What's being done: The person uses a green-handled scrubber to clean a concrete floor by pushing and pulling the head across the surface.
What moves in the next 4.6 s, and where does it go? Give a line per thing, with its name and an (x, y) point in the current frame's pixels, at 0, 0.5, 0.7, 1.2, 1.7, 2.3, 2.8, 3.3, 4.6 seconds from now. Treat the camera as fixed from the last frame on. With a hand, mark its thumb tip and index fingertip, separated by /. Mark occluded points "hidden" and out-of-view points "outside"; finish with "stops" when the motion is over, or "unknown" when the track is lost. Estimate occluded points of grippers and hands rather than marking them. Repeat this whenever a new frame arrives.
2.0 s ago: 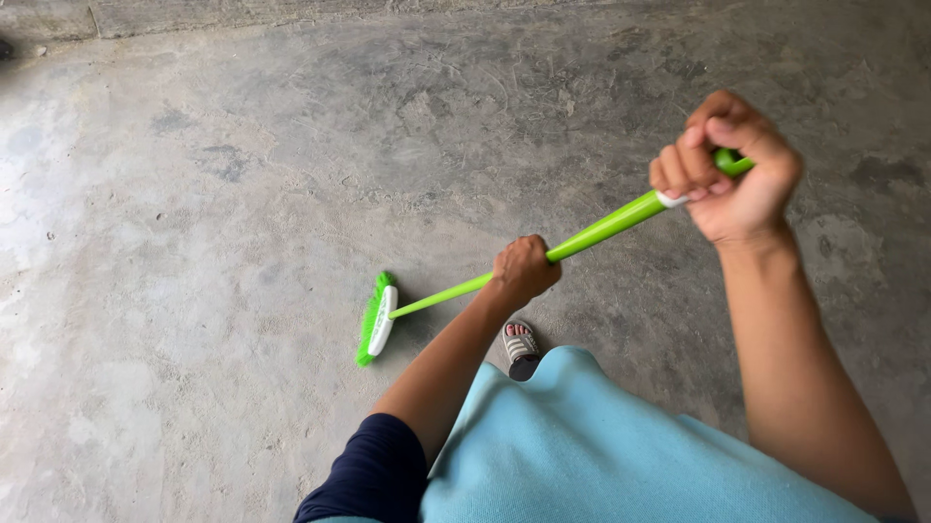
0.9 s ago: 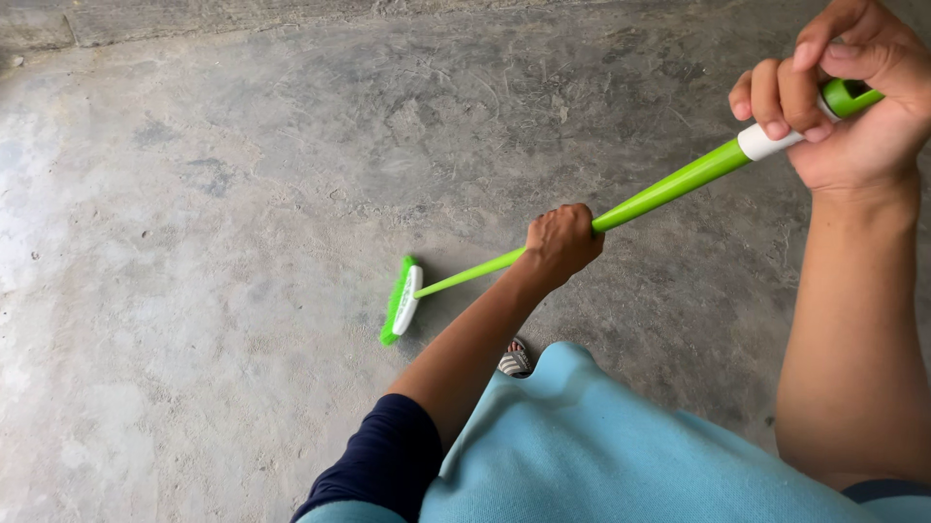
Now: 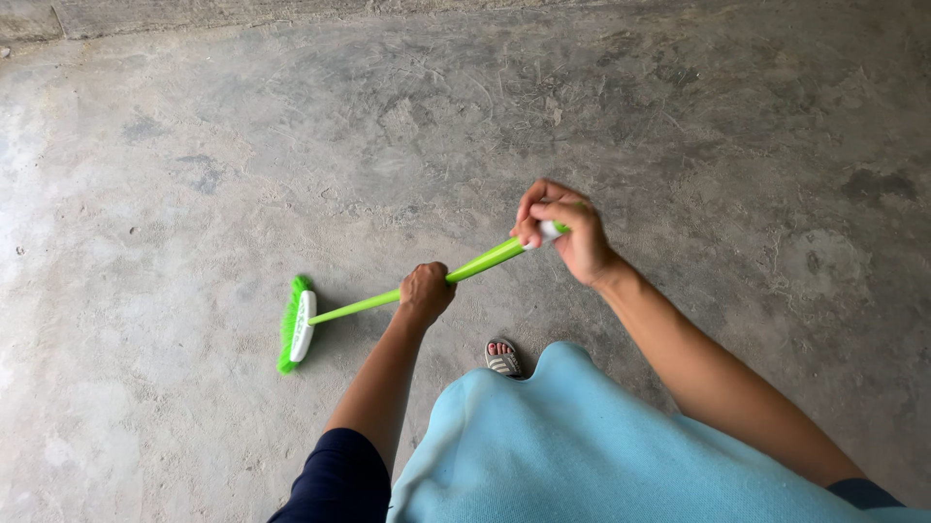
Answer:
green long-handled scrub broom: (457, 276) (465, 275) (559, 261) (540, 268) (455, 275) (491, 260) (549, 272) (434, 273) (636, 265)
left hand: (451, 281)/(443, 284) (448, 281)/(447, 288) (542, 264)/(537, 275) (532, 274)/(521, 278) (447, 282)/(440, 289) (475, 264)/(471, 274) (543, 273)/(531, 280) (434, 276)/(427, 285) (626, 278)/(604, 282)
right hand: (539, 210)/(526, 218) (555, 215)/(549, 230) (736, 157)/(712, 181) (683, 184)/(672, 197) (538, 222)/(525, 229) (622, 189)/(608, 198) (714, 210)/(703, 220) (519, 231)/(506, 236) (893, 143)/(851, 181)

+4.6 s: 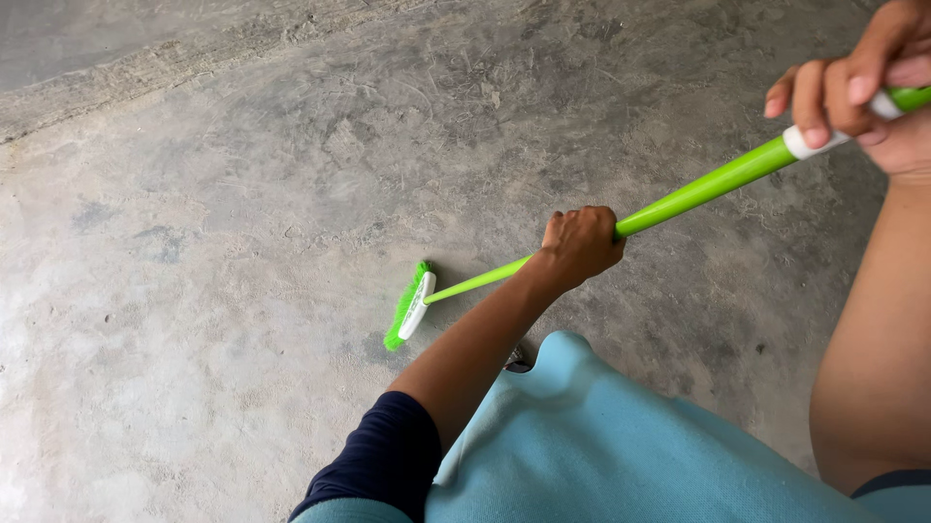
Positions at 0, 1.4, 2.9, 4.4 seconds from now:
green long-handled scrub broom: (628, 227) (388, 298) (414, 282) (477, 249)
left hand: (621, 237)/(599, 245) (399, 303)/(381, 313) (410, 284)/(406, 290) (471, 256)/(469, 257)
right hand: (898, 44)/(853, 98) (449, 273)/(444, 284) (485, 234)/(473, 243) (581, 141)/(597, 187)

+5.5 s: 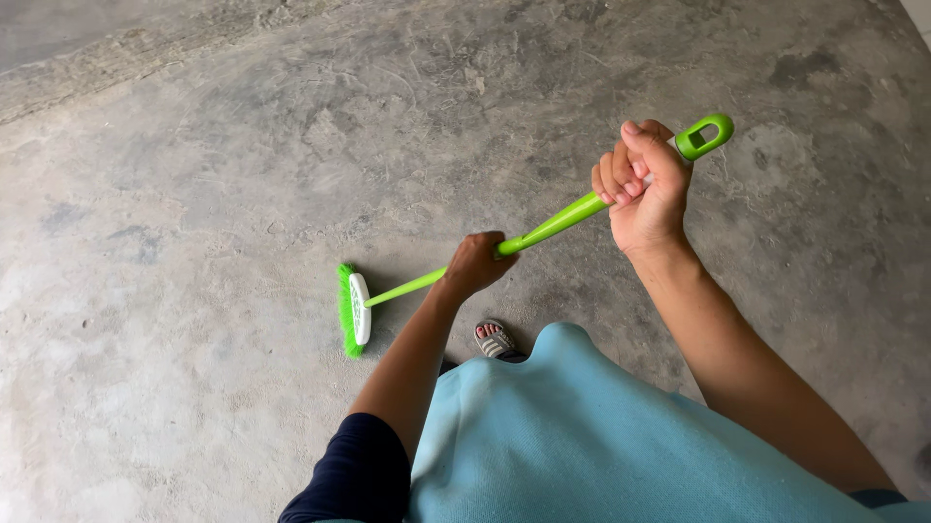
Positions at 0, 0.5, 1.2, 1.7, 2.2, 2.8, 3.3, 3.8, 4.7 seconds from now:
green long-handled scrub broom: (512, 245) (444, 285) (457, 260) (490, 272) (372, 308) (548, 238) (427, 270) (453, 267) (410, 285)
left hand: (517, 255)/(504, 254) (444, 294)/(434, 290) (470, 271)/(462, 266) (488, 286)/(484, 285) (368, 324)/(359, 322) (545, 254)/(539, 255) (422, 280)/(419, 285) (443, 278)/(439, 282) (402, 295)/(400, 299)
right hand: (633, 125)/(651, 170) (554, 204)/(571, 230) (587, 133)/(599, 179) (625, 175)/(635, 211) (433, 253)/(447, 277) (733, 109)/(743, 171) (511, 193)/(531, 219) (564, 174)/(579, 202) (483, 215)/(505, 238)

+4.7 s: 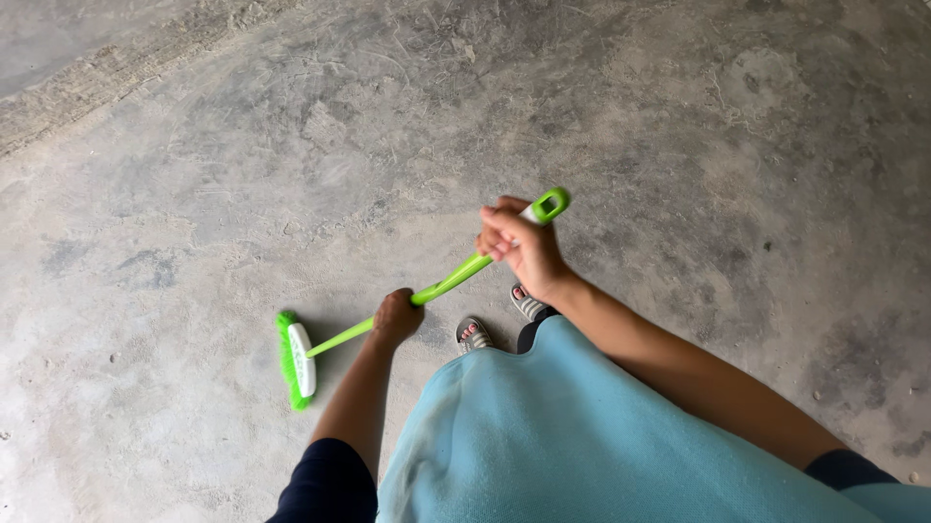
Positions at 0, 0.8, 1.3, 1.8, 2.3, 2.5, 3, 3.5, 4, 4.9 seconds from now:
green long-handled scrub broom: (425, 295) (557, 202) (483, 236) (420, 251) (536, 161) (514, 178) (415, 218) (518, 137) (497, 152) (521, 95)
left hand: (417, 301)/(416, 305) (546, 215)/(538, 221) (475, 249)/(469, 254) (414, 267)/(409, 276) (532, 179)/(528, 185) (508, 194)/(506, 199) (410, 235)/(408, 240) (508, 163)/(506, 171) (488, 177)/(486, 184) (509, 131)/(505, 142)
right hand: (486, 214)/(513, 233) (745, 24)/(763, 83) (582, 118)/(605, 147) (489, 153)/(504, 166) outside/(716, 10) outside/(659, 30) (467, 101)/(497, 124) outside outside outside

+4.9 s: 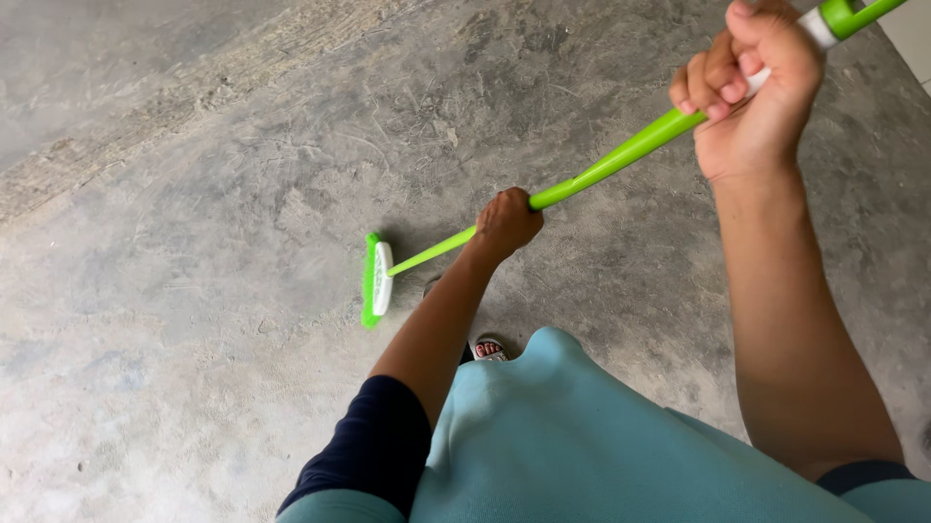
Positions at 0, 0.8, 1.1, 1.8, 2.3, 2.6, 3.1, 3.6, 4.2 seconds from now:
green long-handled scrub broom: (544, 199) (374, 306) (475, 230) (419, 249) (472, 208) (544, 160) (400, 230) (515, 164) (459, 188)
left hand: (529, 212)/(524, 221) (364, 316)/(363, 316) (467, 245)/(462, 246) (409, 263)/(405, 262) (463, 224)/(457, 227) (533, 180)/(522, 184) (390, 246)/(386, 247) (502, 183)/(495, 182) (446, 204)/(439, 206)
right hand: (745, 16)/(757, 77) (438, 248)/(455, 262) (612, 87)/(624, 120) (500, 164)/(522, 187) (620, 63)/(631, 101) outside/(772, 52) (483, 149)/(500, 171) outside/(702, 55) (575, 80)/(583, 103)

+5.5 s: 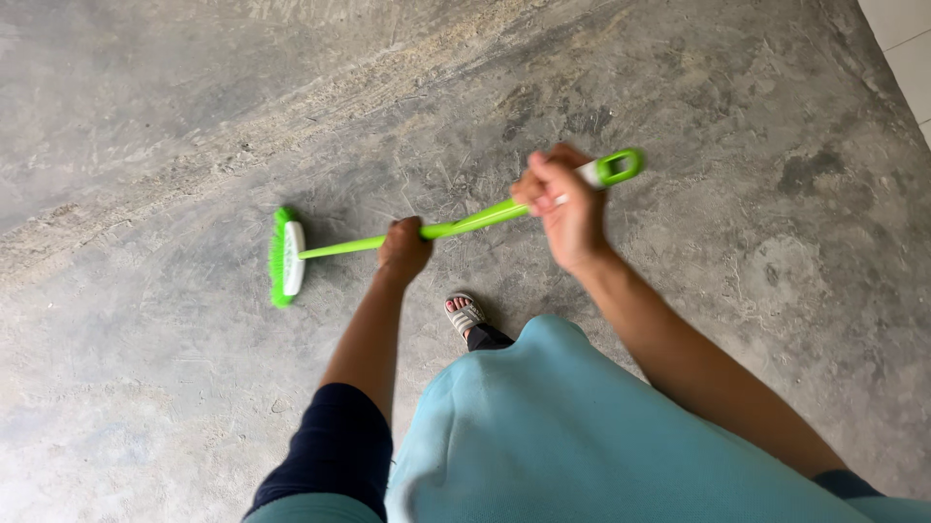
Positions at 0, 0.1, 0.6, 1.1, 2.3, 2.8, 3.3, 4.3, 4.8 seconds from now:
green long-handled scrub broom: (435, 231) (406, 244) (474, 194) (496, 176) (539, 155) (394, 207) (524, 160) (440, 185) (542, 135)
left hand: (427, 234)/(421, 234) (396, 248)/(393, 248) (464, 203)/(461, 204) (485, 184)/(479, 196) (525, 169)/(519, 179) (384, 218)/(380, 219) (508, 174)/(501, 180) (424, 201)/(419, 208) (523, 156)/(514, 157)
right hand: (539, 163)/(554, 184) (488, 184)/(505, 207) (642, 57)/(652, 99) (671, 16)/(678, 64) outside/(777, 54) (475, 129)/(498, 156) (748, 2)/(739, 65) (563, 75)/(576, 107) outside/(763, 25)

